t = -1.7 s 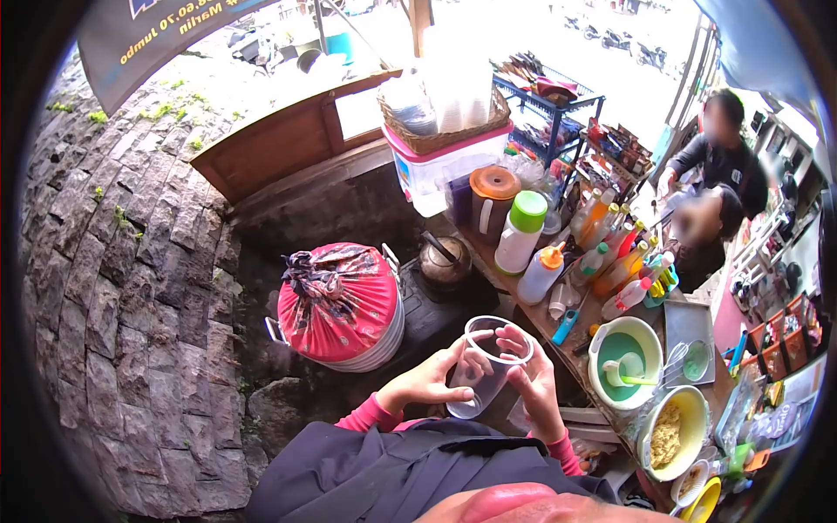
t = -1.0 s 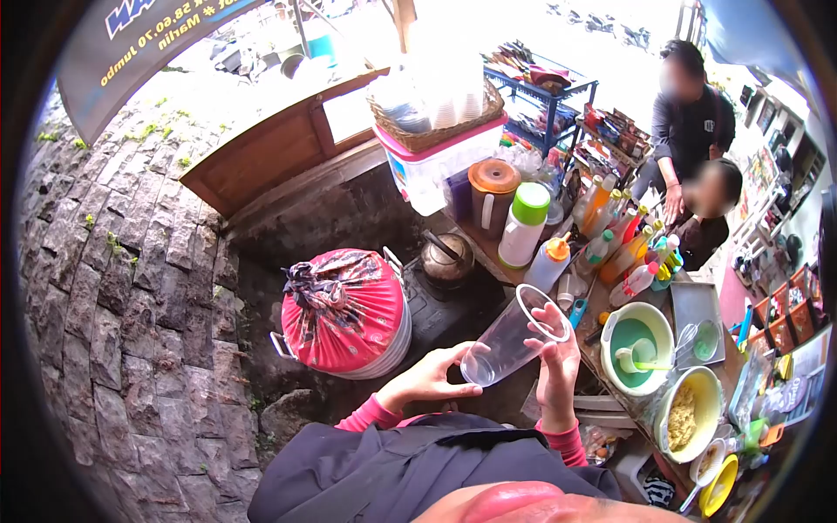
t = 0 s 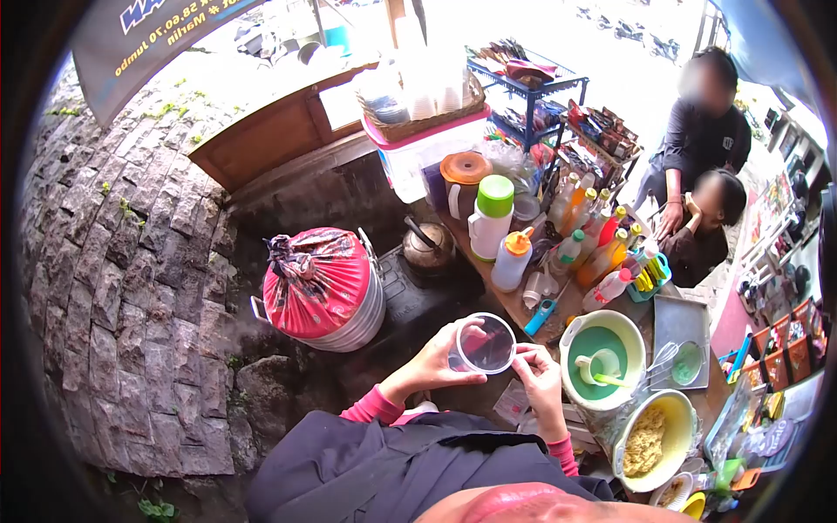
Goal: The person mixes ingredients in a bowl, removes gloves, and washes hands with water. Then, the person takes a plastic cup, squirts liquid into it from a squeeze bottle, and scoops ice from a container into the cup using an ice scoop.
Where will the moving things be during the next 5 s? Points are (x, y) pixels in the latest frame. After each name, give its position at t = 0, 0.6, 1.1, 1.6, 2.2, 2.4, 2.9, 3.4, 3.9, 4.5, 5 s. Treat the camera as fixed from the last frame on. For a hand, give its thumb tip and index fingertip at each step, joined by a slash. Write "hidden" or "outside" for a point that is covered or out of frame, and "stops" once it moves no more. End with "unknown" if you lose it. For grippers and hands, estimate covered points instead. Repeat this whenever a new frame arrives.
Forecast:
clear plastic cup: (481, 345) (493, 354) (473, 305) (432, 259) (441, 255) (440, 253) (442, 259) (436, 259) (472, 295) (464, 309) (435, 261)
squeeze bottle with orange cap: (511, 260) (511, 260) (511, 260) (511, 260) (511, 260) (511, 260) (516, 256) (538, 253) (521, 251) (512, 270) (528, 259)
left hand: (485, 377)/(483, 319) (499, 377)/(488, 329) (478, 335)/(470, 283) (438, 283)/(427, 245) (442, 277)/(439, 239) (442, 277)/(440, 237) (443, 282)/(441, 242) (440, 284)/(435, 241) (458, 316)/(486, 271) (450, 322)/(485, 284) (443, 285)/(439, 237)
right hand: (514, 356)/(513, 355) (562, 342)/(549, 332) (519, 304)/(518, 298) (508, 271)/(513, 264) (518, 224)/(528, 220) (522, 227)/(525, 227) (497, 241)/(540, 229) (534, 228)/(562, 218) (514, 231)/(537, 209) (507, 281)/(506, 248) (504, 265)/(524, 229)

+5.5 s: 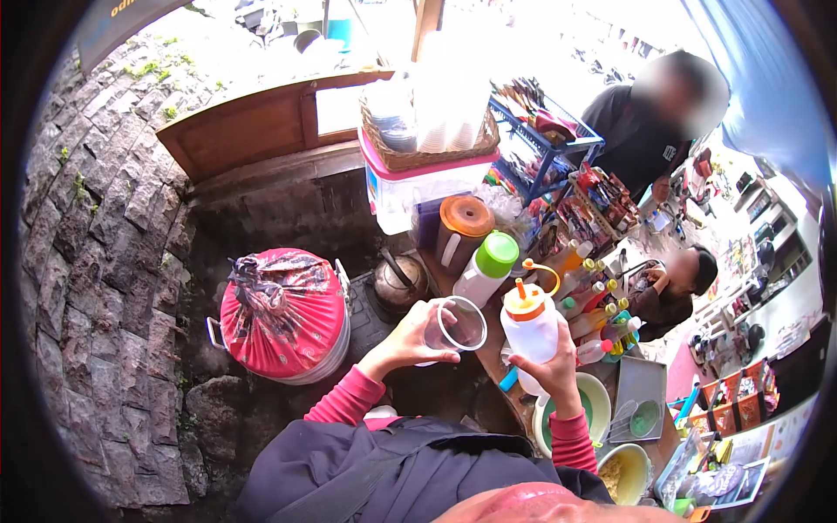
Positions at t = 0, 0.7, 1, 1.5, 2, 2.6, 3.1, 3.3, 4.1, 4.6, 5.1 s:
clear plastic cup: (452, 326) (460, 321) (459, 321) (449, 347) (430, 358) (492, 402) outside outside hidden hidden hidden
squeeze bottle with orange cap: (532, 336) (542, 330) (542, 328) (549, 315) (502, 315) (501, 313) (501, 313) hidden hidden hidden hidden
left hand: (457, 358)/(453, 301) (461, 350)/(467, 300) (457, 349)/(461, 296) (446, 371)/(450, 332) (429, 381)/(431, 341) (477, 425)/(500, 397) outside outside unknown
right hand: (512, 354)/(548, 310) (531, 355)/(556, 298) (538, 353)/(556, 296) (529, 328)/(556, 297) (483, 314)/(523, 311) (497, 434)/(495, 442) outside outside outside outside unknown

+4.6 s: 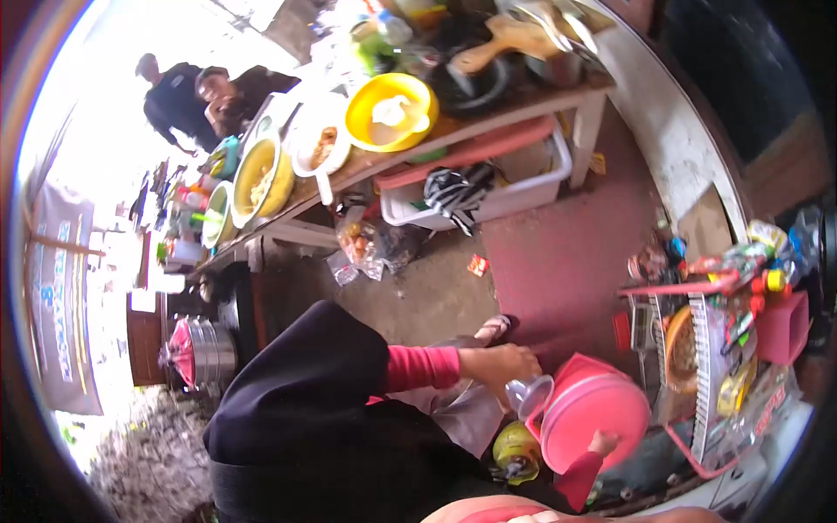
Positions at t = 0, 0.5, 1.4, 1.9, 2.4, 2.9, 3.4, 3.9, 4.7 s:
clear plastic cup: (530, 396) (561, 395) (613, 425) (595, 424) (580, 417) (568, 423) (524, 427) (539, 422) (542, 424)
round pink container lid: (596, 422) (567, 401) (601, 383) (612, 393) (609, 392) (603, 389) (588, 383) (574, 381) (583, 378)
metal ice scoop: hidden hidden hidden hidden hidden hidden (593, 390) (569, 399) (569, 415)
left hand: (506, 407)/(539, 376) (564, 398)/(578, 372) (623, 418)/(623, 407) (594, 423)/(604, 407) (573, 432)/(584, 410) (565, 434)/(584, 403) (513, 436)/(540, 415) (529, 427)/(553, 410) (528, 432)/(554, 408)
right hand: (598, 425)/(616, 427) (595, 430)/(606, 430) (617, 394)/(618, 385) (581, 410)/(578, 412) (562, 395)/(565, 397) (573, 397)/(569, 399) (593, 400)/(593, 398) (574, 399)/(572, 402) (572, 422)/(560, 426)

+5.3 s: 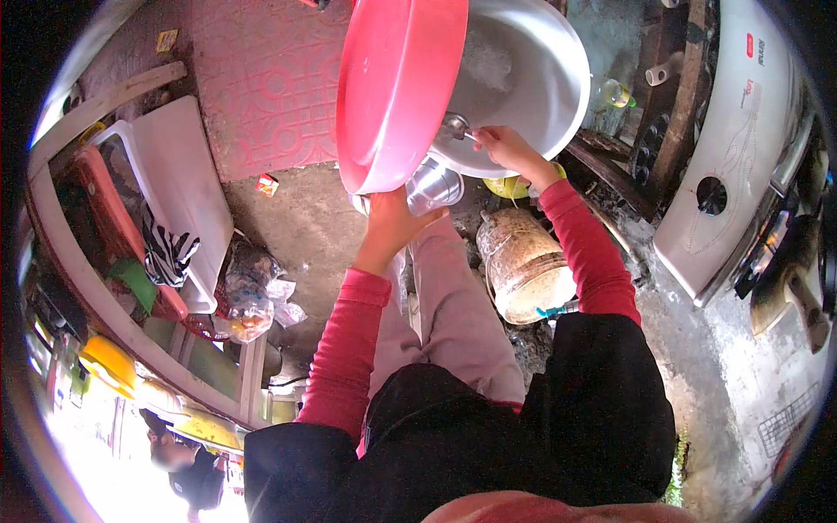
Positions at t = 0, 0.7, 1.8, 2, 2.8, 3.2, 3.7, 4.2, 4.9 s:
clear plastic cup: (430, 186) (433, 175) (440, 171) (440, 180) (435, 182) (436, 181) (434, 180) (430, 179) (432, 172)
metal ice scoop: (456, 127) (469, 125) (498, 96) (470, 88) (462, 108) (456, 121) (452, 123) (456, 117) (481, 117)
left hand: (444, 208)/(410, 159) (444, 198)/(407, 145) (447, 196)/(416, 145) (443, 201)/(417, 154) (437, 199)/(415, 158) (436, 196)/(413, 159) (433, 193)/(412, 157) (433, 195)/(408, 154) (436, 186)/(410, 144)
right hand: (475, 128)/(478, 144) (497, 122)/(498, 141) (526, 110)/(528, 114) (468, 92)/(473, 94) (443, 100)/(442, 100) (458, 119)/(457, 119) (453, 127)/(460, 130) (465, 121)/(467, 124) (509, 117)/(507, 134)

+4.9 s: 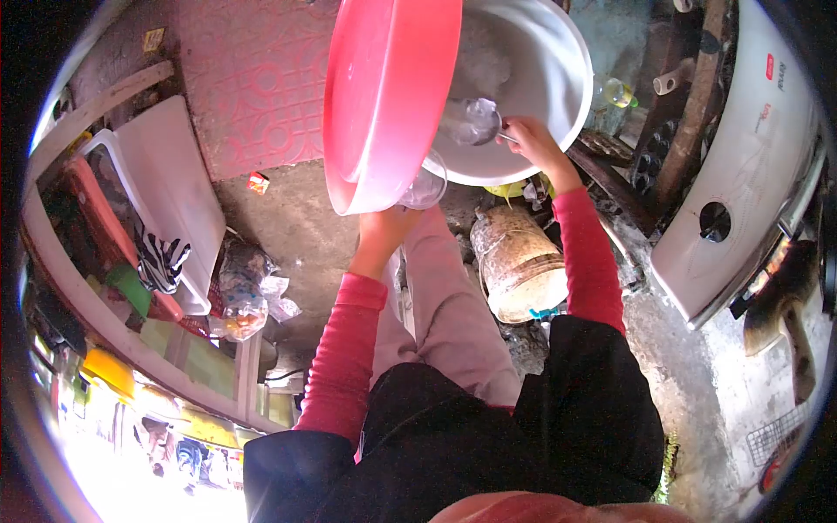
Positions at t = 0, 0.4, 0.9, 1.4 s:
clear plastic cup: (422, 183) (425, 186) (426, 195) (427, 204)
round pink container lid: (390, 97) (392, 97) (414, 93) (408, 81)
metal ice scoop: (476, 123) (479, 167) hidden hidden
left hand: (428, 198)/(399, 154) (430, 194)/(404, 159) (424, 198)/(411, 171) (431, 203)/(411, 174)
right hand: (506, 123)/(503, 141) (523, 182)/(529, 178) (449, 92)/(456, 99) (441, 98)/(449, 101)

